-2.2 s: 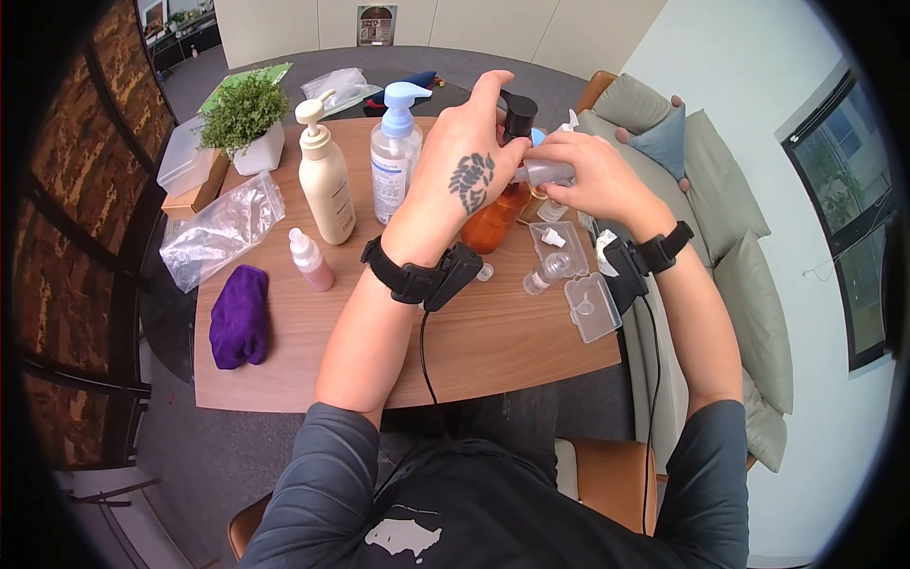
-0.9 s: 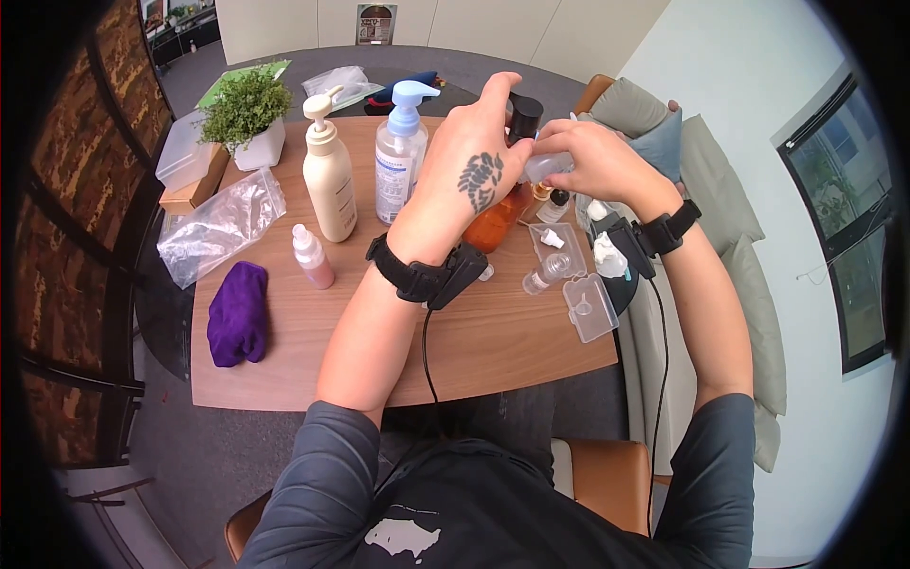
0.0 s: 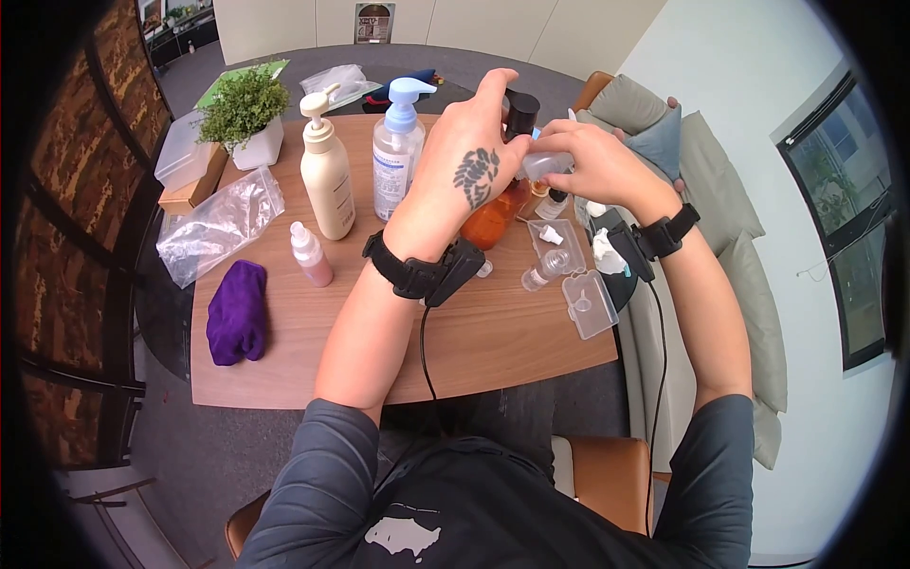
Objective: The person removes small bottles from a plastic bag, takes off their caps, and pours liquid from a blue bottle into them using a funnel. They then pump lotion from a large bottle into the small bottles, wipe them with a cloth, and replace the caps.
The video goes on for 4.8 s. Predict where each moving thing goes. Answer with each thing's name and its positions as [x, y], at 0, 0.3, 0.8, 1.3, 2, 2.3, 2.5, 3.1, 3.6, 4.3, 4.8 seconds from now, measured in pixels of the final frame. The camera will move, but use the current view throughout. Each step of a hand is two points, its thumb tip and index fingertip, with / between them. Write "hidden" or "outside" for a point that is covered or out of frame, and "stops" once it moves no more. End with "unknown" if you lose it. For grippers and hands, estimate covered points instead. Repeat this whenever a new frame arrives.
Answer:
small frosted lilac bottle: [549, 164] [551, 171] [567, 253] [497, 298] stops
left hand: [524, 140]/[506, 81] [527, 143]/[511, 84] [531, 153]/[522, 94] [517, 178]/[523, 124] [525, 185]/[523, 117] [513, 185]/[517, 110] [513, 186]/[518, 106] [514, 186]/[517, 95] [507, 177]/[511, 78] stops
right hand: [554, 180]/[533, 151] [548, 187]/[537, 153] [570, 272]/[574, 230] [495, 315]/[507, 280] [513, 211]/[528, 172] [505, 211]/[513, 175] stops

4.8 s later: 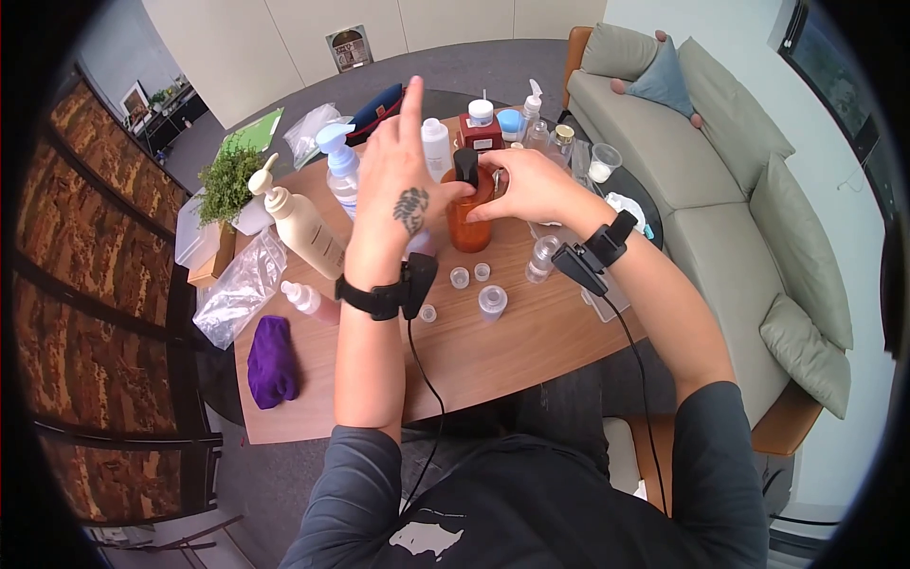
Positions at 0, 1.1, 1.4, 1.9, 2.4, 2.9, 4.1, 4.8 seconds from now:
small frosted lilac bottle: [492, 302] [492, 302] [492, 302] [492, 302] [499, 304] [496, 305] [481, 323] [483, 325]
small clear cap: [428, 313] [428, 313] [428, 313] [428, 313] [428, 313] hidden [455, 315] [457, 315]
left hand: [462, 186]/[414, 79] [453, 195]/[429, 82] [365, 329]/[302, 191] [288, 373]/[263, 342] [325, 384]/[310, 358] [428, 320]/[419, 307] [455, 330]/[454, 310] [452, 328]/[455, 305]
right hand: [478, 217]/[482, 172] [474, 211]/[481, 165] [529, 230]/[526, 178] [530, 311]/[520, 278] [491, 320]/[497, 291] [491, 323]/[495, 289] [481, 339]/[477, 303] [480, 342]/[477, 305]

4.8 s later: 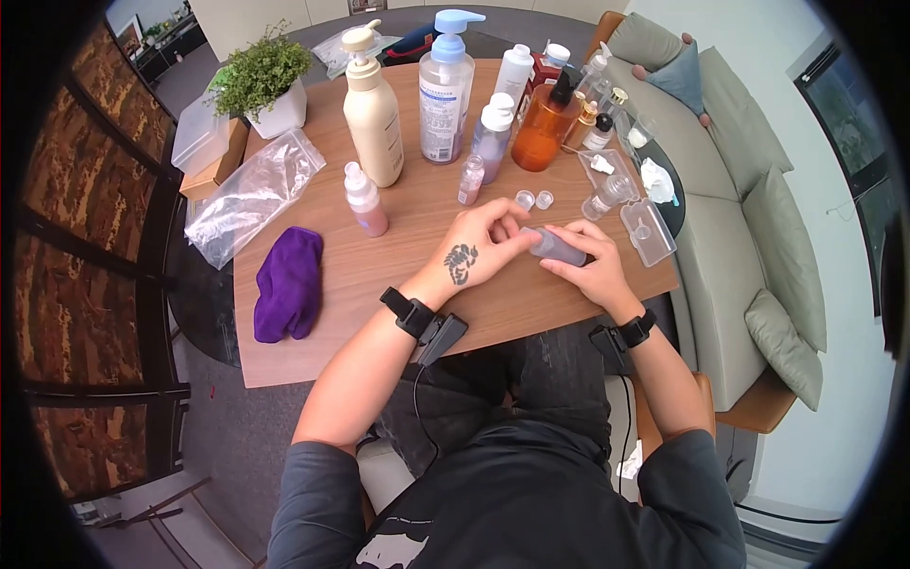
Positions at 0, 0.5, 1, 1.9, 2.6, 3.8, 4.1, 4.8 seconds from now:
small frosted lilac bottle: [557, 248] [557, 250] [559, 250] [590, 159] stops
small clear pump bottle: [607, 196] [607, 196] [607, 196] [607, 196] [606, 195] [567, 204] [569, 213] [574, 211]
left hand: [526, 247]/[530, 224] [535, 252]/[538, 231] [531, 249]/[538, 233] [510, 248]/[526, 234] [513, 239]/[521, 226] [565, 213]/[547, 200] [561, 213]/[547, 205] [567, 219]/[567, 189]
right hand: [546, 267]/[548, 229] [546, 267]/[547, 230] [547, 268]/[549, 231] [599, 166]/[597, 138] [619, 195]/[626, 151] [577, 221]/[570, 193] [570, 233]/[565, 200] [573, 228]/[567, 197]

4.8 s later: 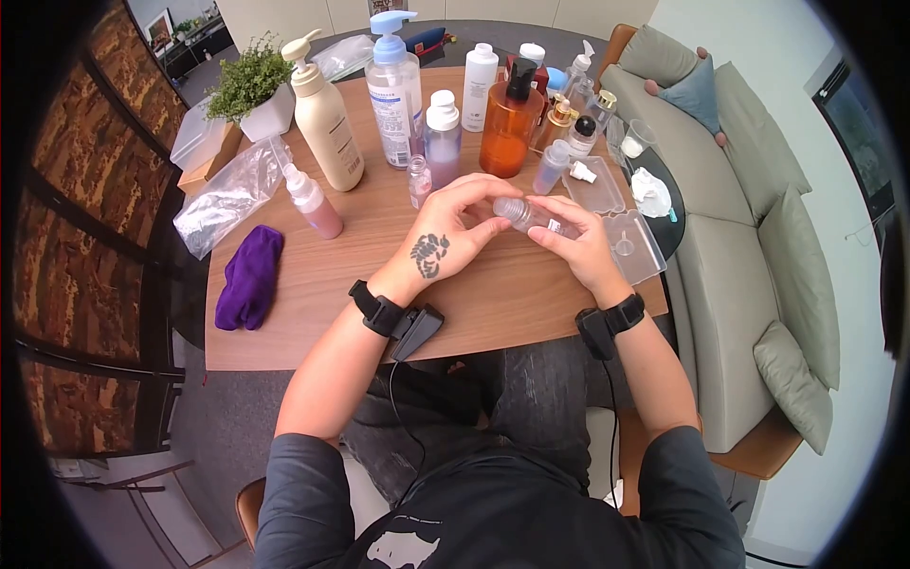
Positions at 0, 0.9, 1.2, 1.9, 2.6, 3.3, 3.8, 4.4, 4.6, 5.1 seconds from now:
small clear pump bottle: [532, 218] [541, 208] [573, 191] [565, 192] stops
small clear vial of pink liquid: [419, 182] [419, 182] [419, 182] [419, 182] [419, 182] [419, 182] [419, 180] [459, 184] stops
large clear bottle with blue label: [397, 111] [397, 111] [397, 111] [397, 111] [397, 111] [397, 111] [397, 111] [399, 104] [407, 109] [408, 152]
blue pump head: [388, 34] [388, 34] [388, 34] [388, 34] [388, 34] [388, 34] [388, 34] [392, 32] [403, 36] [398, 69]
left hand: [513, 224]/[515, 190] [501, 195]/[506, 177] [497, 216]/[507, 205] [376, 156]/[383, 149] [387, 142]/[409, 166] [376, 140]/[415, 161] [376, 150]/[375, 135] [423, 145]/[374, 122] [426, 150]/[383, 121] [428, 193]/[397, 162]
right hand: [529, 236]/[525, 202] [542, 224]/[542, 186] [561, 199]/[584, 161] [569, 196]/[609, 162] [454, 194]/[452, 190] [452, 193]/[455, 171] [412, 202]/[417, 176] [451, 202]/[462, 179] [454, 198]/[464, 174] [454, 195]/[469, 154]

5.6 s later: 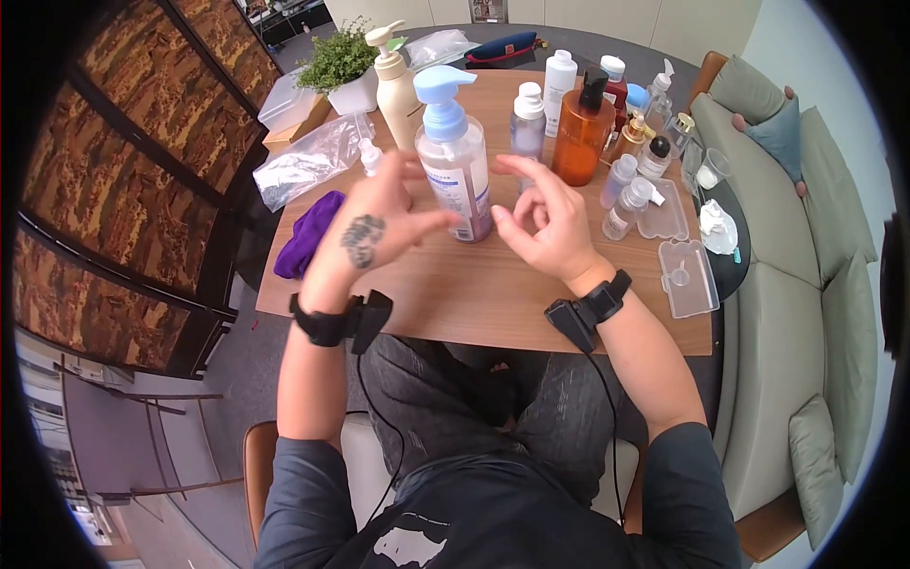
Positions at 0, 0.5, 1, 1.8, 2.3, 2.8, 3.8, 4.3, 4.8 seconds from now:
large clear bottle with blue label: [456, 179] [457, 177] [461, 175] [463, 172] [462, 175] [464, 175] [461, 175] [462, 171] [453, 157]
blue pump head: [442, 97] [446, 94] [446, 90] [441, 84] [454, 95] [460, 95] [450, 94] [442, 87] [440, 77]
cream pump bottle: [398, 97] [398, 97] [398, 97] [398, 97] [398, 97] [386, 100] [372, 109] stops
left hand: [454, 219]/[418, 171] [447, 133]/[441, 58] [442, 132]/[418, 65] [462, 126]/[427, 51] [372, 96]/[339, 74] [401, 90]/[384, 76] [434, 143]/[416, 73] [458, 132]/[421, 74] [317, 134]/[336, 114]
right hand: [499, 216]/[504, 161] [453, 221]/[476, 157] [454, 220]/[485, 156] [454, 220]/[484, 158] [452, 221]/[484, 158] [453, 223]/[484, 161] [454, 222]/[487, 163] [458, 220]/[487, 160] [467, 217]/[490, 151]

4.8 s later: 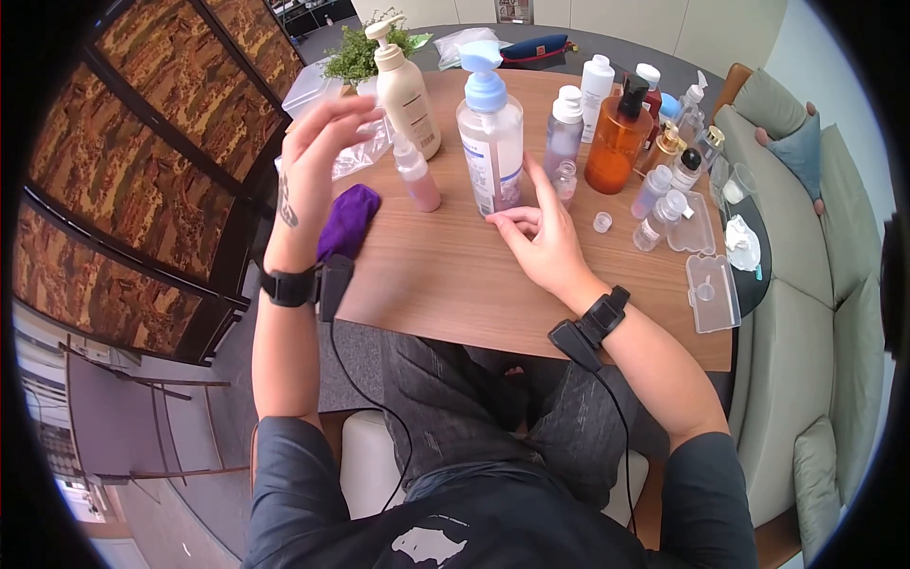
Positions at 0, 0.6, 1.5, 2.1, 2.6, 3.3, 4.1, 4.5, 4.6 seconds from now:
large clear bottle with blue label: [492, 156] [493, 137] stops
blue pump head: [483, 73] [487, 57] [487, 57] [487, 57] [487, 57] [487, 57] [487, 57] [487, 51] [492, 50]
purple cloth: [348, 222] [346, 223] [319, 230] stops
small frosted bottle of pink liquid: [418, 181] [418, 181] [494, 216] [495, 210] [493, 218] [491, 223] [498, 209] [493, 206] [490, 206]
small white spray top: [402, 145] [402, 145] [479, 190] [488, 188] [484, 185] [414, 177] [417, 205] stops
left hand: [351, 123]/[371, 104] [344, 231]/[342, 214] [498, 235]/[480, 199] [489, 209]/[461, 193] [486, 205]/[464, 143] [415, 189]/[407, 137] [435, 110]/[430, 74] [499, 84]/[471, 29] [500, 81]/[476, 30]
right hand: [502, 218]/[528, 153] [501, 238]/[502, 171] [482, 251]/[490, 196] [481, 251]/[489, 209] [478, 249]/[491, 210] [480, 251]/[493, 206] [484, 237]/[500, 203] stops

